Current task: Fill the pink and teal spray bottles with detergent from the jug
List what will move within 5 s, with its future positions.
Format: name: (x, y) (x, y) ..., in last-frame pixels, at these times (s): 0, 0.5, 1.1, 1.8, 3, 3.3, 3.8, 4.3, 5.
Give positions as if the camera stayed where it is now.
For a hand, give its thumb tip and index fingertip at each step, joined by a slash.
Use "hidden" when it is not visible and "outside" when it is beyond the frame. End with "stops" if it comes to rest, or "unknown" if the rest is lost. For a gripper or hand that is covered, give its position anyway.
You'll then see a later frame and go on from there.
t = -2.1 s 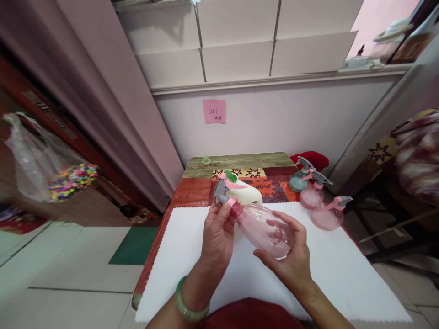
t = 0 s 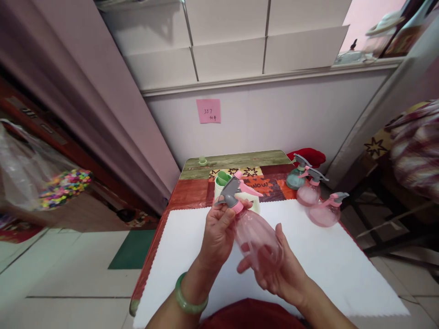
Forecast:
translucent pink bottle: (258, 239) (258, 239) (247, 243) (182, 196) (197, 182) stops
pink and gray spray head: (233, 190) (226, 192) (218, 207) (172, 182) (212, 178) stops
translucent pink bottle: (323, 215) (323, 215) (323, 215) (323, 215) (323, 215) (323, 215) (323, 215) (323, 212) (264, 231)
pink and gray spray head: (337, 199) (337, 199) (337, 199) (337, 199) (337, 199) (337, 199) (337, 199) (335, 198) (251, 195)
left hand: (235, 207)/(237, 202) (232, 208)/(236, 202) (249, 291)/(234, 216) (190, 196)/(177, 190) (204, 175)/(202, 171) (204, 184)/(201, 174) (189, 218)/(184, 215) (186, 225)/(183, 221) (267, 214)/(265, 198)
right hand: (274, 223)/(241, 247) (262, 272)/(257, 228) (240, 282)/(261, 227) (270, 223)/(274, 220) (266, 224)/(272, 219) (266, 223)/(271, 219) (296, 216)/(307, 213) (313, 213)/(334, 205) (250, 241)/(270, 210)

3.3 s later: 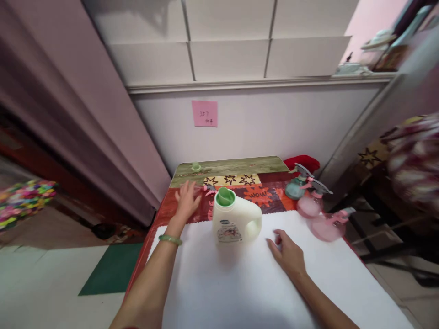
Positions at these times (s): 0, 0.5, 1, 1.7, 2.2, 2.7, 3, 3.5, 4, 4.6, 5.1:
translucent pink bottle: (328, 228) (328, 228) (328, 227) (288, 275) (271, 288) (270, 275) (264, 277) (264, 267) (256, 283) (286, 222) (271, 202)
pink and gray spray head: (344, 215) (344, 215) (341, 213) (269, 226) (244, 236) (231, 236) (233, 235) (229, 226) (188, 238) (159, 231) (177, 246)
left hand: (199, 196)/(196, 184) (182, 240)/(176, 236) (181, 254)/(176, 247) (295, 259)/(288, 231) (263, 255)/(279, 237) (257, 254)/(266, 237) (256, 253)/(264, 232) (251, 240)/(258, 225) (213, 247)/(223, 225) (162, 229)/(172, 225) (183, 249)/(186, 243)
right hand: (270, 240)/(274, 234) (304, 234)/(314, 230) (319, 228)/(338, 219) (266, 283)/(288, 240) (295, 256)/(237, 299) outside/(272, 240) (283, 254)/(242, 278) (289, 274)/(256, 246) (280, 309)/(248, 251) (297, 239)/(287, 212) (282, 210)/(277, 185)

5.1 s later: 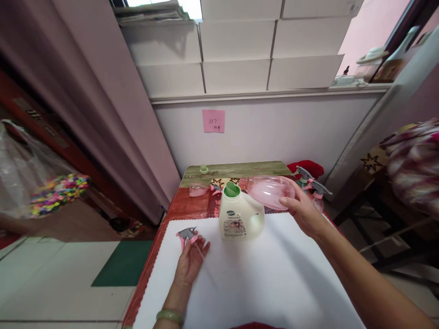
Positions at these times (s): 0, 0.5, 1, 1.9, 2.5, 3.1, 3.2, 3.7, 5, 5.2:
translucent pink bottle: (270, 193) (262, 189) (262, 186) (266, 181) (269, 179) (271, 176) (270, 176) (268, 176) (257, 172) (254, 171)
right hand: (279, 198)/(276, 180) (270, 194)/(270, 174) (269, 191)/(268, 169) (272, 187)/(271, 162) (276, 185)/(274, 157) (277, 184)/(274, 154) (277, 183)/(274, 154) (274, 184)/(270, 154) (263, 181)/(258, 151) (261, 179)/(255, 152)

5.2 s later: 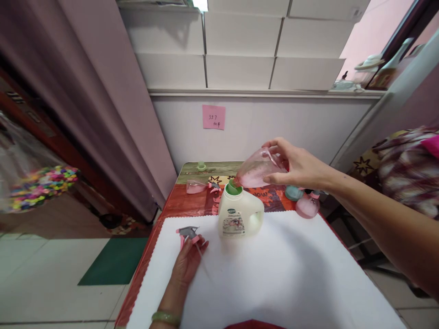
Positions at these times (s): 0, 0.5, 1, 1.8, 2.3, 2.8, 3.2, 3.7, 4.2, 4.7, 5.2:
translucent pink bottle: (259, 169) (253, 165) (252, 165) (253, 166) (264, 176) (277, 231) (281, 246) (276, 243) (276, 241) (277, 244) (266, 249)
pink and gray spray head: (189, 234) (189, 234) (189, 233) (189, 234) (189, 233) (170, 207) (177, 190) (220, 196) (230, 200) (234, 203) (234, 203)
left hand: (191, 238)/(193, 238) (192, 238)/(193, 238) (192, 238)/(193, 238) (191, 238)/(193, 238) (193, 238)/(195, 233) (177, 208)/(182, 204) (182, 187)/(192, 187) (232, 198)/(233, 193) (241, 202)/(242, 200) (246, 208)/(251, 202) (248, 211)/(250, 205)
right hand: (267, 177)/(261, 149) (259, 173)/(247, 142) (257, 173)/(245, 142) (258, 173)/(246, 143) (272, 178)/(269, 161) (291, 236)/(275, 216) (295, 270)/(290, 229) (279, 271)/(289, 228) (263, 263)/(297, 237) (263, 269)/(291, 233) (291, 239)/(259, 232)

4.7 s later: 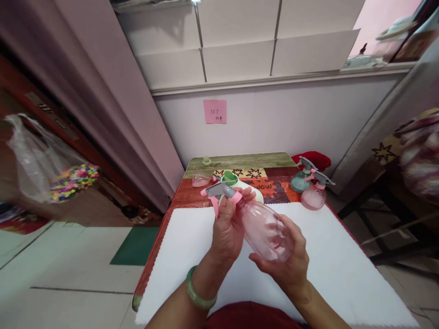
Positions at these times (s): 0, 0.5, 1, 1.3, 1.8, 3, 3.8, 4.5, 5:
translucent pink bottle: (265, 231) (257, 236) (258, 238) (248, 234) (244, 261) (201, 194) stops
pink and gray spray head: (220, 192) (220, 192) (230, 192) (224, 191) (224, 200) (217, 190) stops
translucent pink bottle: (313, 198) (313, 198) (313, 198) (313, 198) (313, 198) (313, 198) (311, 194) (269, 228) (254, 237)
pink and gray spray head: (322, 180) (322, 180) (322, 180) (322, 180) (322, 180) (322, 180) (322, 178) (266, 183) (235, 184)
left hand: (232, 196)/(239, 191) (234, 199)/(237, 194) (231, 205)/(241, 198) (230, 208)/(234, 200) (219, 214)/(237, 210) (198, 200)/(208, 186) (182, 223)/(173, 216) (250, 204)/(256, 192) (241, 197)/(258, 193)
right hand: (251, 253)/(281, 221) (280, 227)/(253, 221) (277, 223)/(242, 251) (268, 237)/(251, 221) (268, 268)/(235, 247) (268, 255)/(265, 247) (302, 194)/(321, 190) (272, 234)/(269, 206) (276, 219)/(233, 240)

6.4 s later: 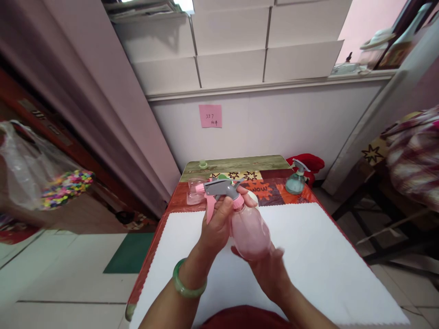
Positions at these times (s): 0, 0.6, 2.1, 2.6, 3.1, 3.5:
translucent pink bottle: (250, 233) (251, 237) (250, 183) (248, 179) (247, 177) (247, 175)
pink and gray spray head: (220, 190) (194, 179) (186, 226) stops
left hand: (228, 198)/(245, 194) (202, 184)/(212, 176) (191, 229)/(192, 228) stops
right hand: (268, 239)/(247, 218) (265, 249)/(248, 221) (254, 188)/(259, 171) (253, 187)/(258, 165) (252, 187)/(256, 164) (253, 185)/(256, 161)

